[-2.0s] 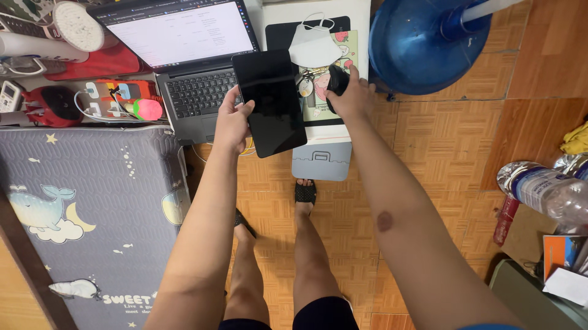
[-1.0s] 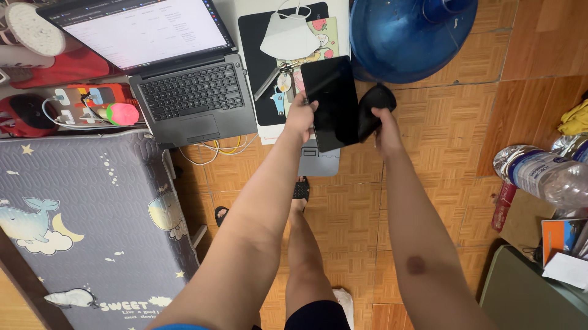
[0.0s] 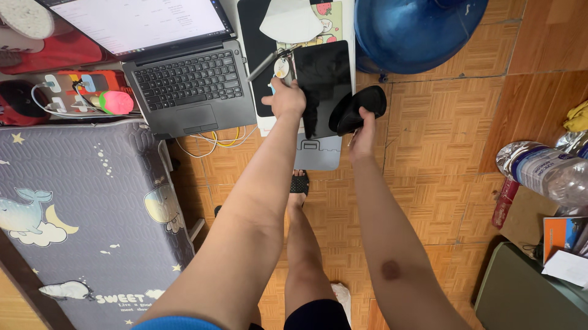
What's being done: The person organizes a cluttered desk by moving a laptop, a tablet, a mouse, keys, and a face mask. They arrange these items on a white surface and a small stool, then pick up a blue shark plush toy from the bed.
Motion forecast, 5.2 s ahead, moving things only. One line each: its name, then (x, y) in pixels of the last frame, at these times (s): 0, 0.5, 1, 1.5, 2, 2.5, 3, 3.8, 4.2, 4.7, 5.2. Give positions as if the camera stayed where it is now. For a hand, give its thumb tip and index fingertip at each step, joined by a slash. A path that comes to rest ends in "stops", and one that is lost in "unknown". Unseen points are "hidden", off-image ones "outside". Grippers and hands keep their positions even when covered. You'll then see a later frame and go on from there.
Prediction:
black tablet: (323, 87) (324, 81) (310, 71) (304, 66) (300, 59) (302, 64) (302, 64) (306, 66) (312, 61) stops
black computer mouse: (359, 109) (356, 104) (339, 95) (335, 88) (339, 79) (341, 97) (339, 104) (335, 102) (345, 107) (298, 90) (265, 90)
bunch of keys with grey fob and tags: (280, 70) (270, 67) (262, 64) (259, 63) (254, 58) (255, 62) (251, 61) (253, 55) (245, 47) (158, 91) outside
left hand: (294, 81)/(280, 80) (276, 84)/(271, 84) (267, 79)/(270, 80) (268, 75)/(273, 76) (266, 68)/(271, 69) (268, 77)/(272, 79) (263, 74)/(267, 73) (270, 68)/(272, 70) (263, 55)/(260, 59) (213, 107)/(206, 90) (182, 130)/(148, 69)
right hand: (364, 110)/(359, 104) (353, 106)/(354, 100) (336, 95)/(343, 85) (332, 85)/(344, 84) (334, 77)/(347, 68) (337, 94)/(343, 85) (336, 104)/(345, 96) (332, 103)/(341, 90) (342, 107)/(358, 101) (285, 100)/(302, 81) (251, 103)/(274, 85)

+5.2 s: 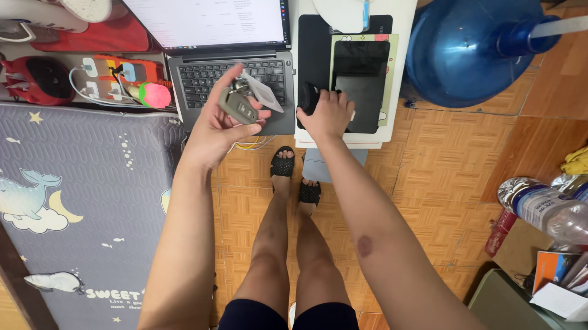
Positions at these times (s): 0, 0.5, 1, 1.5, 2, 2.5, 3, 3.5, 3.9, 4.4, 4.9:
bunch of keys with grey fob and tags: (244, 100) (259, 85) (290, 97) (292, 110) (326, 111) (329, 85) (318, 59) (324, 48) (324, 43) (322, 46) (326, 50)
small blue and white packet: (366, 14) (366, 14) (366, 14) (366, 14) (366, 14) (366, 14) (366, 14) (366, 14) (366, 14) (366, 14) (377, 3)
left hand: (258, 130)/(239, 67) (265, 108)/(263, 74) (291, 107)/(285, 85) (298, 114)/(294, 100) (325, 121)/(347, 87) (344, 99)/(347, 61) (326, 40)/(320, 33) (324, 48)/(315, 12) (324, 51)/(315, 24) (314, 33)/(307, 27) (332, 42)/(310, 25)
right hand: (299, 110)/(323, 97) (292, 114)/(326, 79) (303, 109)/(302, 88) (298, 126)/(306, 115) (346, 102)/(347, 99) (352, 68)/(351, 62) (340, 56)/(340, 49) (343, 48)/(347, 37) (337, 43)/(341, 31) (330, 53)/(327, 36) (356, 12)/outside

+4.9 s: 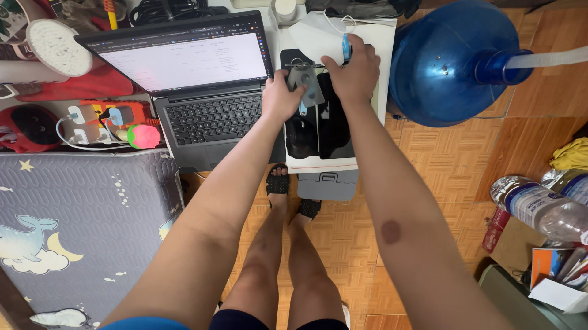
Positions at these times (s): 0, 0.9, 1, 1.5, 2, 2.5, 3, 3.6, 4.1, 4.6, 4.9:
white face mask: (321, 39) (342, 47) (342, 48) (325, 55) (325, 55) (325, 55) (325, 55) hidden hidden hidden hidden
small blue and white packet: (346, 47) (368, 76) (370, 79) (383, 96) (303, 216) (294, 285) outside outside outside outside outside
left hand: (306, 88)/(283, 72) (303, 89)/(282, 65) (304, 88)/(278, 63) (302, 103)/(278, 72) (293, 244)/(290, 225) outside outside outside outside outside outside
right hand: (326, 61)/(351, 38) (373, 52)/(366, 23) (373, 54)/(369, 20) (378, 107)/(379, 85) (301, 231)/(303, 226) outside outside outside outside outside outside

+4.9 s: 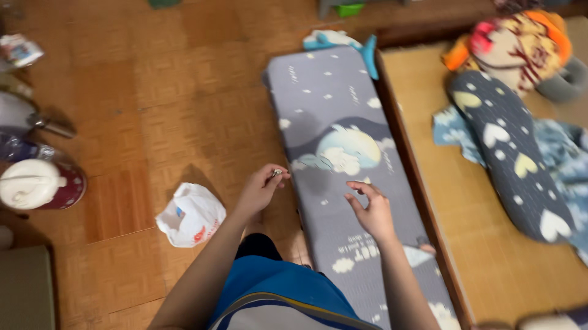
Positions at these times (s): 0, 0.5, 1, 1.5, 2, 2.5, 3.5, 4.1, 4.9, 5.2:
small blue and white packet: (277, 173) (194, 121) (170, 61) (168, 7) outside (189, 9) (186, 10) hidden hidden hidden
blue and white shark plush toy: (335, 41) (335, 41) (335, 41) (335, 41) (335, 41) (335, 41) (258, 20) (268, 69) (348, 267) (333, 291)
left hand: (281, 175)/(285, 170) (197, 125)/(205, 124) (184, 57)/(188, 56) (185, 11)/(187, 4) (192, 2)/outside (202, 0)/outside outside (230, 38)/(237, 29) (219, 132)/(273, 45) (234, 118)/(245, 68)
right hand: (347, 196)/(349, 183) (281, 115)/(281, 104) (254, 64)/(255, 54) (222, 16)/(225, 4) (226, 24)/(238, 5) (233, 23)/outside (247, 15)/outside (259, 72)/(263, 57) (238, 311)/outside outside

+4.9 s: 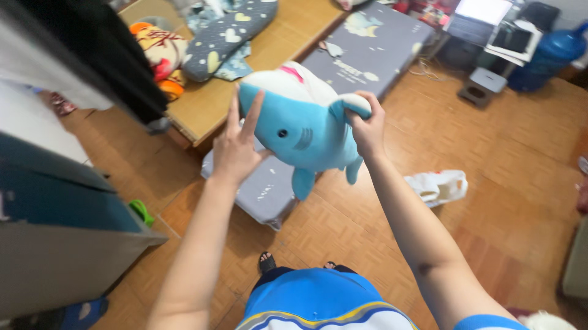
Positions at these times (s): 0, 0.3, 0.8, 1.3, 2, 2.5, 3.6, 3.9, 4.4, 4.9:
blue and white shark plush toy: (301, 121) (318, 123) (314, 136) (273, 140) (261, 150) (281, 133) (272, 141) (256, 152) (268, 142) (273, 138)
left hand: (281, 156)/(254, 93) (275, 138)/(275, 86) (260, 137)/(238, 124) (208, 146)/(191, 142) (177, 153)/(166, 149) (211, 130)/(203, 123) (232, 158)/(249, 143) (222, 170)/(236, 156) (231, 159)/(243, 147) (243, 152)/(258, 149)
right hand: (346, 107)/(350, 97) (368, 106)/(374, 93) (332, 126)/(337, 90) (352, 144)/(359, 119) (373, 159)/(373, 147) (337, 156)/(336, 134) (264, 167)/(263, 129) (359, 180)/(369, 154) (278, 170)/(277, 137) (355, 156)/(370, 133)

